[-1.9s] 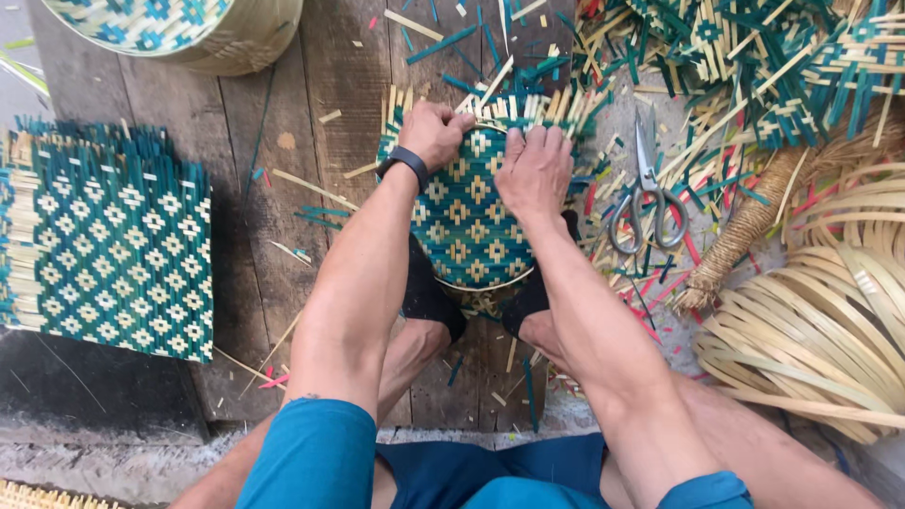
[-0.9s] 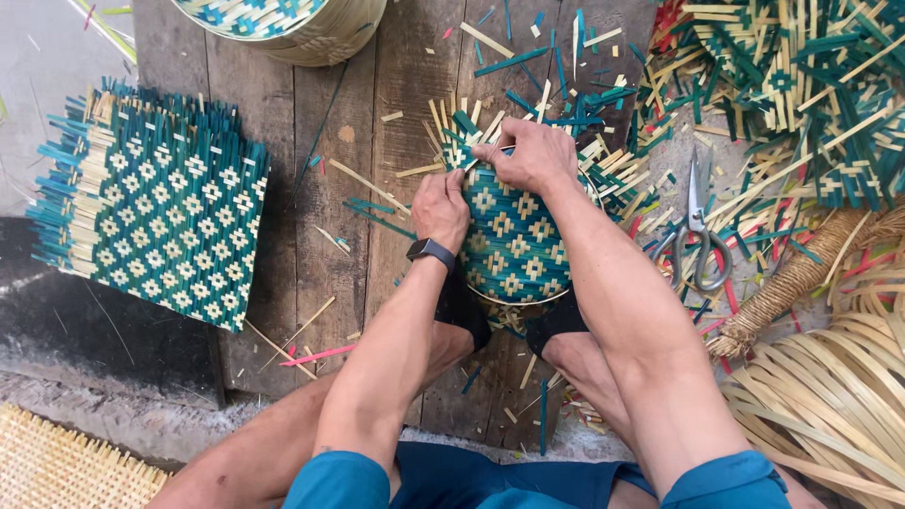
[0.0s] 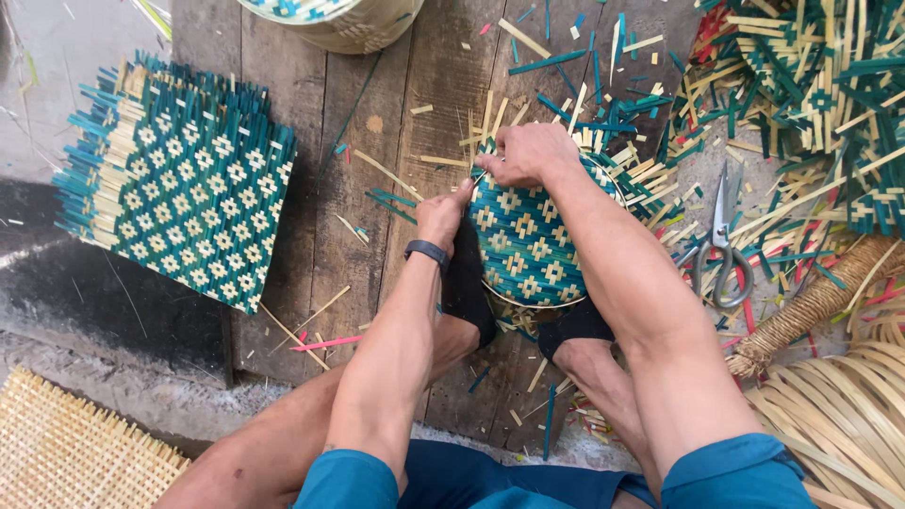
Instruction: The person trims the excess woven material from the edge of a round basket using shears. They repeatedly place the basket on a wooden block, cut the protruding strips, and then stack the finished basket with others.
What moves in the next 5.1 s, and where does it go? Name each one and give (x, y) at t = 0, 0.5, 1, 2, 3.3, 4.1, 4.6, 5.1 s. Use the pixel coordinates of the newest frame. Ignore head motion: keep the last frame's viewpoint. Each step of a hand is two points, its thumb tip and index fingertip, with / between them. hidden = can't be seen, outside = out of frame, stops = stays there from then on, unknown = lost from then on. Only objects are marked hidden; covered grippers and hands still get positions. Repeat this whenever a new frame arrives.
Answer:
round teal and cream woven basket: (543, 230) (542, 220) (540, 216) (576, 183) (576, 230) (567, 203) (578, 204) (577, 205)
round wooden block: hidden hidden hidden hidden (577, 229) (567, 202) (578, 203) (578, 204)
metal shears: (718, 242) (718, 242) (718, 242) (718, 242) (682, 256) (672, 326) (644, 283) (649, 262)
left hand: (468, 182)/(469, 196) (487, 196)/(474, 186) (474, 229)/(438, 208) (433, 171)/(456, 176) (572, 277)/(623, 203) (607, 201)/(534, 158) (613, 189)/(521, 186) (620, 190)/(521, 191)
right hand: (477, 162)/(505, 153) (500, 293)/(489, 252) (532, 293)/(548, 248) (699, 229)/(678, 211) (665, 295)/(675, 284) (654, 334)/(676, 326) (631, 292)/(652, 301) (639, 276)/(664, 267)

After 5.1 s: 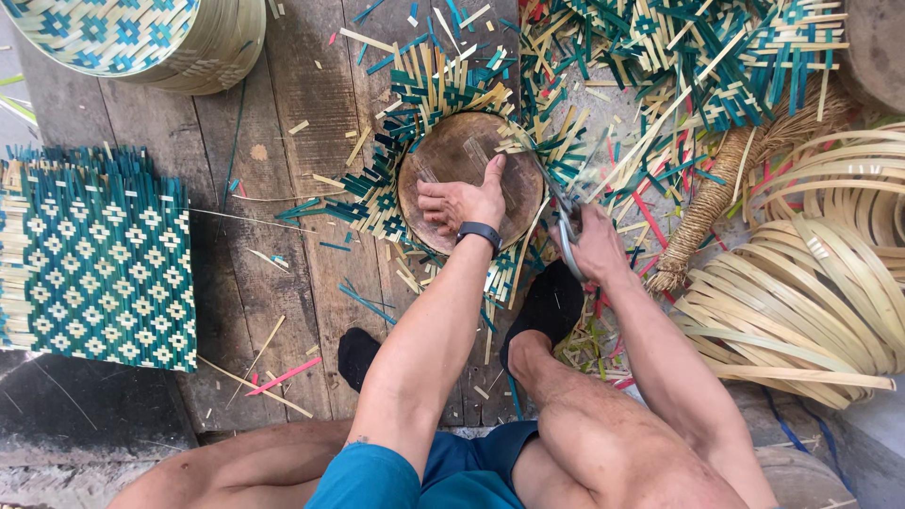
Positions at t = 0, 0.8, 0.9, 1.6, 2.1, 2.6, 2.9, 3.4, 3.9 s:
round teal and cream woven basket: (471, 184) (470, 182) (470, 186) (475, 189) (476, 197) (477, 202) (477, 207) (475, 216) (474, 217)
round wooden block: (471, 182) (470, 181) (470, 185) (475, 188) (476, 197) (477, 202) (477, 207) (475, 216) (474, 217)
metal shears: (563, 218) (569, 187) (571, 193) (567, 170) (554, 159) (553, 154) (567, 165) (546, 169) (539, 163)
left hand: (504, 158)/(415, 186) (502, 157)/(412, 181) (502, 159)/(412, 181) (511, 184)/(422, 162) (512, 208)/(440, 154) (509, 226)/(459, 151) (500, 241)/(477, 156) (486, 253)/(496, 170) (477, 261)/(502, 181)
right hand: (554, 234)/(578, 218) (565, 212)/(599, 199) (573, 207)/(596, 198) (577, 184)/(608, 163) (581, 177)/(594, 161) (590, 173)/(590, 151) (596, 184)/(608, 155) (569, 195)/(596, 167) (560, 180)/(583, 153)

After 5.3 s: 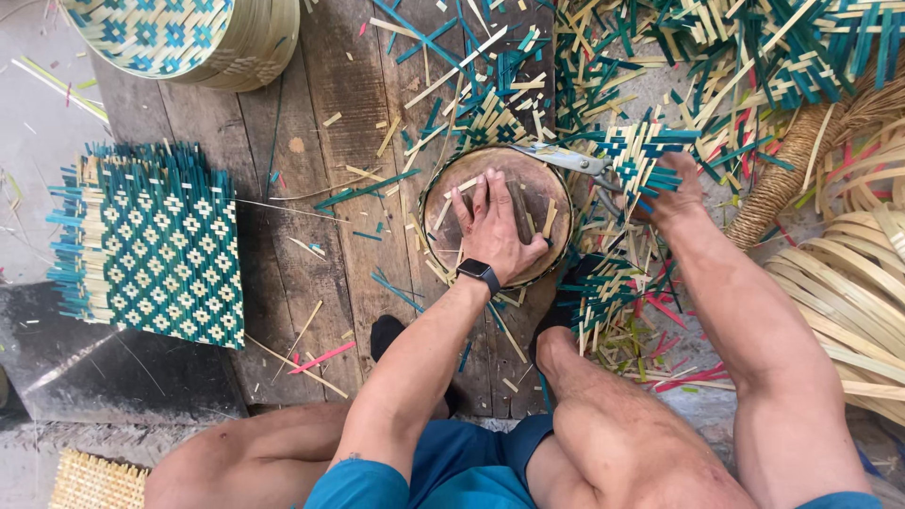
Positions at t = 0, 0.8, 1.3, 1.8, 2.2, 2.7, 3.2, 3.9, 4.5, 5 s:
round teal and cream woven basket: (496, 216) (497, 218) (496, 221) (493, 228) (493, 233) (487, 235) (489, 234) (508, 227) (513, 224) (499, 227)
round wooden block: (496, 216) (497, 218) (496, 221) (493, 228) (493, 233) (487, 235) (489, 234) (508, 227) (513, 224) (499, 227)
metal shears: (588, 167) (573, 163) (561, 161) (553, 160) (565, 165) (554, 168) (609, 78) (656, 152) stops
left hand: (539, 240)/(492, 171) (525, 260)/(516, 179) (526, 244)/(470, 180) (514, 266)/(488, 187) (505, 275)/(507, 194) (488, 285)/(513, 204) (491, 286)/(517, 203) (513, 182)/(510, 147) (515, 176)/(511, 147) (447, 192)/(435, 187)
right hand: (625, 197)/(637, 176) (601, 183)/(616, 162) (582, 186)/(608, 158) (584, 190)/(602, 153) (587, 187)/(616, 160) (578, 184)/(597, 157) (649, 103)/(661, 88) (602, 198)/(621, 175) (563, 191)/(572, 184) (547, 181)/(557, 173)

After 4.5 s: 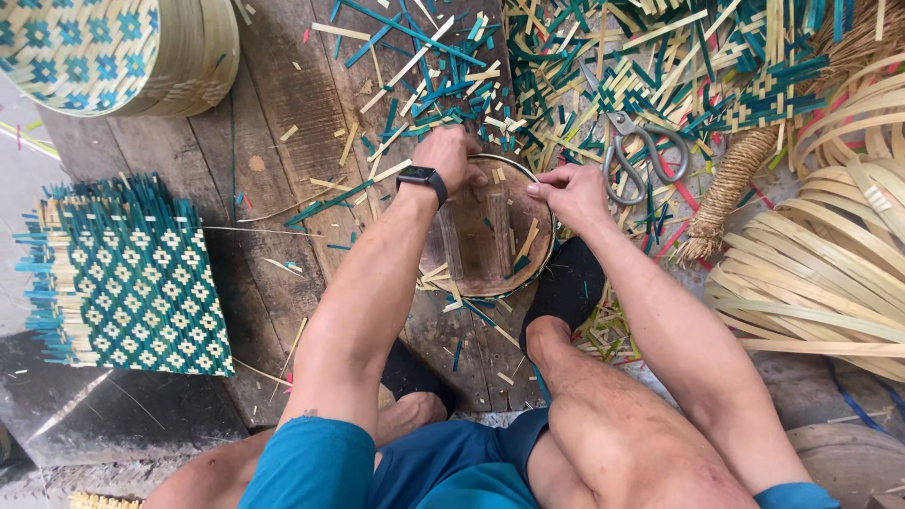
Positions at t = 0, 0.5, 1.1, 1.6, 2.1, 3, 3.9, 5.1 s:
round teal and cream woven basket: (485, 228) (469, 235) (477, 233) (480, 207) (479, 202) (474, 206) (362, 204) (440, 205)
round wooden block: (485, 228) (470, 233) (478, 231) (482, 205) (481, 199) (501, 215) (513, 214) hidden
left hand: (480, 179)/(473, 149) (414, 201)/(402, 196) (419, 264)/(423, 274) (437, 263)/(445, 268) (458, 267)/(461, 273) (449, 263)/(420, 246) (255, 190)/(294, 192) (502, 274)/(501, 243)
right hand: (533, 188)/(541, 179) (512, 183)/(521, 173) (550, 232)/(559, 220) (546, 218)/(551, 212) (543, 230)/(548, 231) (477, 227)/(532, 163) (551, 223)/(527, 210) (612, 195)/(619, 193)

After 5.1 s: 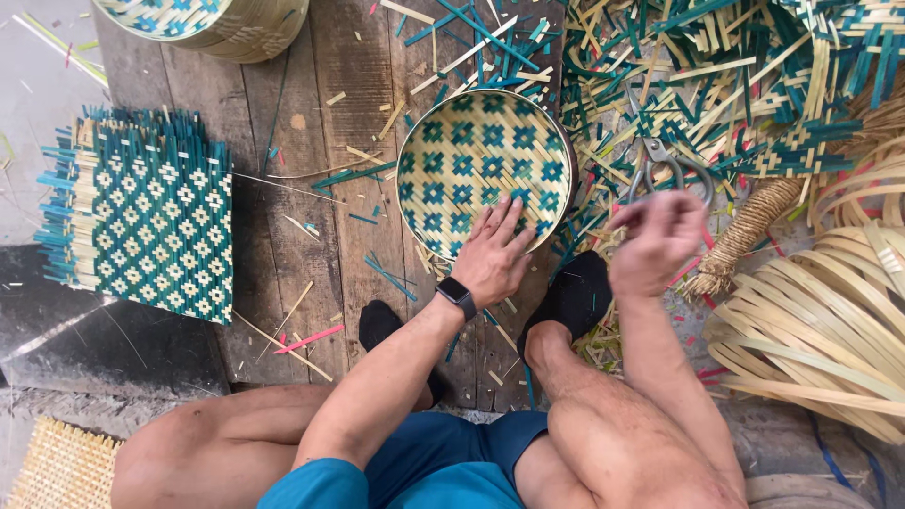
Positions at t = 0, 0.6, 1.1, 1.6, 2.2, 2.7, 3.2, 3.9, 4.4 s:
round teal and cream woven basket: (484, 178) outside outside outside outside stops
square teal and cream woven mat: (144, 221) (144, 221) (144, 221) (144, 221) (135, 215) (127, 159) (503, 154) (507, 160) (474, 152)
left hand: (525, 259)/(529, 229) (312, 113)/(332, 93) (191, 21)/(203, 5) (202, 28)/outside (222, 238)/(191, 233) (100, 238)/(102, 213) (489, 283)/(512, 240) (419, 185)/(417, 178) (393, 185)/(387, 174)
right hand: (649, 194)/(655, 195) (548, 257)/(549, 251) (545, 253)/(546, 249) (544, 251)/(546, 247) (553, 253)/(556, 249) (562, 247)/(566, 245) (589, 194)/(587, 182) (579, 198)/(581, 188) (658, 183)/(677, 171)

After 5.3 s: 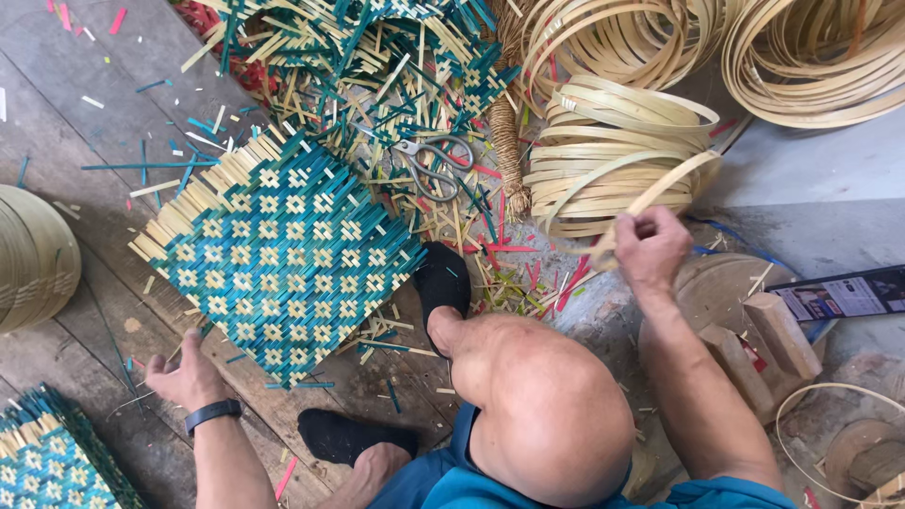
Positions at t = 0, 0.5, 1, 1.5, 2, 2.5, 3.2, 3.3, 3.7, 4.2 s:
thin bamboo hoop: (656, 205) (332, 135) (321, 374) (323, 388) (120, 289) (248, 321) (264, 266) (269, 261) (274, 259) (273, 254)
left hand: (192, 332)/(155, 355) (182, 256)/(199, 217) (194, 318)/(221, 313) (154, 287)/(238, 335) (42, 363)/(99, 327) (99, 312)/(128, 343) (205, 306)/(202, 305) (224, 304)/(213, 305) (232, 304)/(217, 304) (234, 301)/(217, 300)
right hand: (618, 212)/(627, 219) (421, 288)/(416, 276) (205, 321)/(190, 298) (230, 337)/(204, 345) (218, 161)/(227, 184) (278, 176)/(319, 208) (324, 206)/(320, 191) (328, 207)/(319, 190) (331, 208)/(325, 195) (328, 200)/(324, 190)

